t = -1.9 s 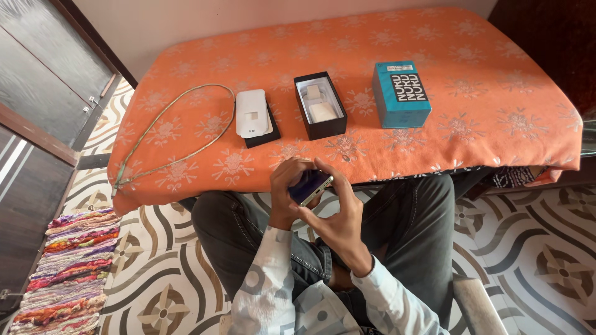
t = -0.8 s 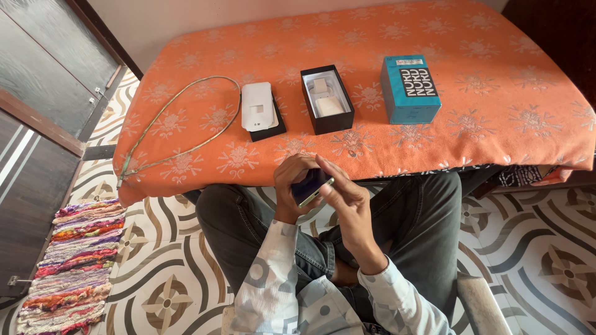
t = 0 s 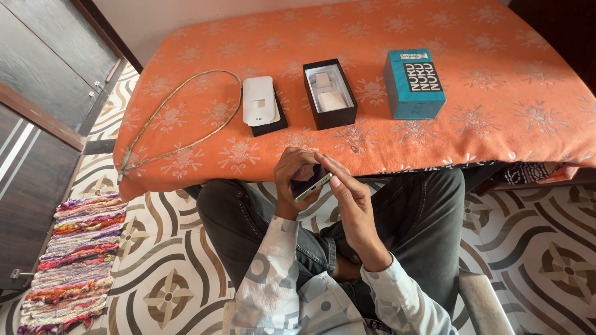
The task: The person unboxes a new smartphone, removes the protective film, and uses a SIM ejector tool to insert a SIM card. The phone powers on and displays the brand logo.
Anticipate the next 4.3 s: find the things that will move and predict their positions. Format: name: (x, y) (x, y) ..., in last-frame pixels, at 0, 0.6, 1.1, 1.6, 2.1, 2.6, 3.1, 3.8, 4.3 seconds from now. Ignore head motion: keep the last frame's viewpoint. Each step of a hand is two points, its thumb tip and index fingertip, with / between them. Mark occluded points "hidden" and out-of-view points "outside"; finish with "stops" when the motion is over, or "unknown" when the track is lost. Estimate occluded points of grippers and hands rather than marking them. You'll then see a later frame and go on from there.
smartphone: (310, 181) (310, 180) (316, 178) (321, 183) (327, 187) (338, 202) (338, 201) (337, 196) (330, 189)
left hand: (329, 181)/(320, 162) (329, 183)/(319, 161) (333, 183)/(318, 160) (327, 181)/(315, 155) (323, 180)/(313, 156) (333, 199)/(336, 170) (332, 193)/(334, 169) (332, 189)/(331, 162) (326, 181)/(320, 158)
right hand: (333, 181)/(320, 161) (334, 180)/(320, 163) (298, 216)/(334, 159) (311, 205)/(336, 162) (335, 203)/(336, 171) (346, 193)/(341, 180) (349, 198)/(336, 180) (353, 183)/(332, 170) (332, 230)/(334, 169)

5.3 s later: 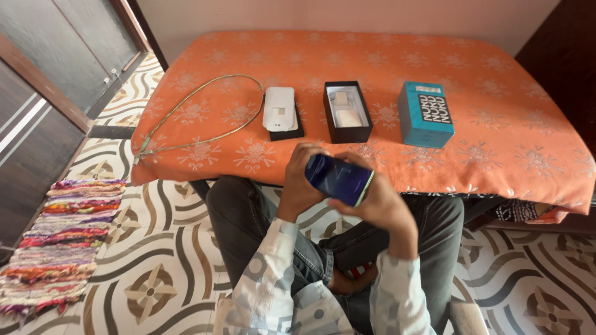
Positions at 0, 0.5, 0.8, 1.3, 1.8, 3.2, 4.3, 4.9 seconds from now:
smartphone: (338, 180) (343, 175) (348, 176) (362, 161) (347, 163) (308, 167) stops
left hand: (338, 180)/(325, 156) (340, 190)/(327, 158) (336, 190)/(331, 160) (334, 172)/(329, 144) (319, 153)/(320, 142) (295, 147)/(309, 127) (277, 146)/(312, 149) (280, 148)/(313, 152)
right hand: (330, 206)/(338, 160) (337, 193)/(346, 163) (350, 188)/(352, 166) (386, 167)/(367, 156) (363, 167)/(352, 158) (300, 206)/(319, 157) (297, 204)/(319, 161) (299, 208)/(331, 152)

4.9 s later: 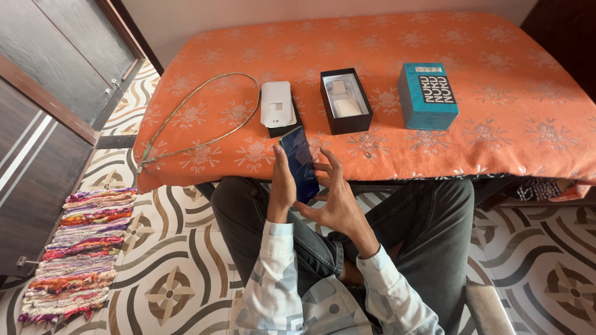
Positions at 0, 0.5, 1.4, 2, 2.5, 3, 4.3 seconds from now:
left hand: (273, 147)/(308, 148) (263, 147)/(303, 147) (269, 150)/(283, 141) (288, 150)/(317, 154) (286, 152)/(318, 154) (285, 149)/(317, 150) (268, 148)/(305, 146)
right hand: (297, 206)/(326, 147) (323, 178)/(328, 159) (363, 177)/(356, 168) (365, 165)/(362, 158) (363, 163)/(359, 157) (344, 173)/(333, 161) (343, 193)/(316, 179)

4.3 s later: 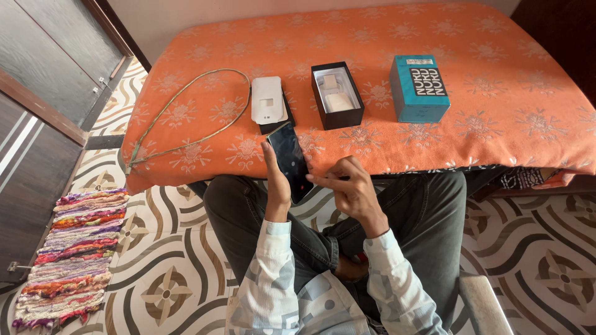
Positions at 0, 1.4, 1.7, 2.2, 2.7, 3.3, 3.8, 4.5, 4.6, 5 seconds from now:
smartphone: (290, 163) (298, 159) (297, 159) (296, 159) (289, 158) (283, 158) (284, 158) (296, 161) (300, 158) (321, 152)
left hand: (260, 144)/(298, 141) (255, 145)/(286, 141) (259, 143)/(286, 142) (256, 144)/(281, 141) (244, 147)/(266, 138) (239, 151)/(259, 138) (240, 150)/(259, 136) (262, 153)/(268, 127) (276, 159)/(273, 126) (284, 133)/(306, 130)
right hand: (337, 188)/(310, 175) (338, 166)/(341, 162) (324, 178)/(329, 177) (318, 174)/(323, 172) (323, 175)/(322, 172) (327, 174)/(326, 175) (328, 175)/(327, 177) (331, 176)/(329, 172) (336, 175)/(335, 171) (382, 182)/(386, 178)

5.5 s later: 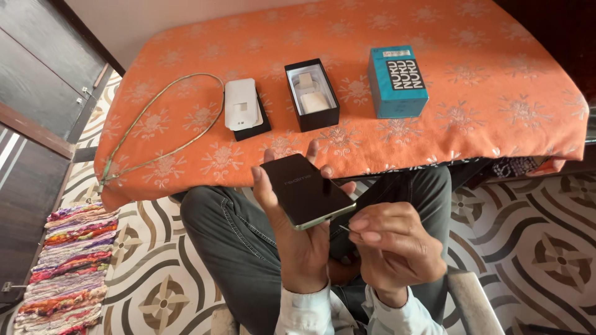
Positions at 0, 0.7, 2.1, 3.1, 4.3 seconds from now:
smartphone: (305, 190) (294, 190) (284, 181) (287, 181) (284, 186)
metal SIM ejector pin: (346, 229) (333, 227) hidden hidden (324, 215)
left hand: (252, 172)/(276, 144) (240, 183)/(256, 145) (243, 184)/(242, 132) (239, 182)/(238, 140) (228, 186)/(274, 154)
right hand: (348, 224)/(369, 227) (336, 228)/(347, 228) (373, 198)/(385, 194) (354, 195)/(368, 194) (335, 205)/(339, 213)

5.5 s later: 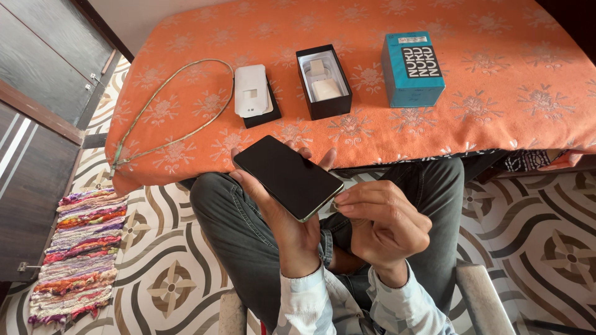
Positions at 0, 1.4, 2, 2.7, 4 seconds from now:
left hand: (232, 177)/(249, 138) (234, 175)/(239, 137) (236, 172)/(235, 135) (234, 172)/(241, 134) (245, 163)/(280, 144)
right hand: (346, 195)/(351, 202) (345, 200)/(341, 212) (345, 201)/(338, 210) (344, 200)/(339, 211) (338, 204)/(351, 212)

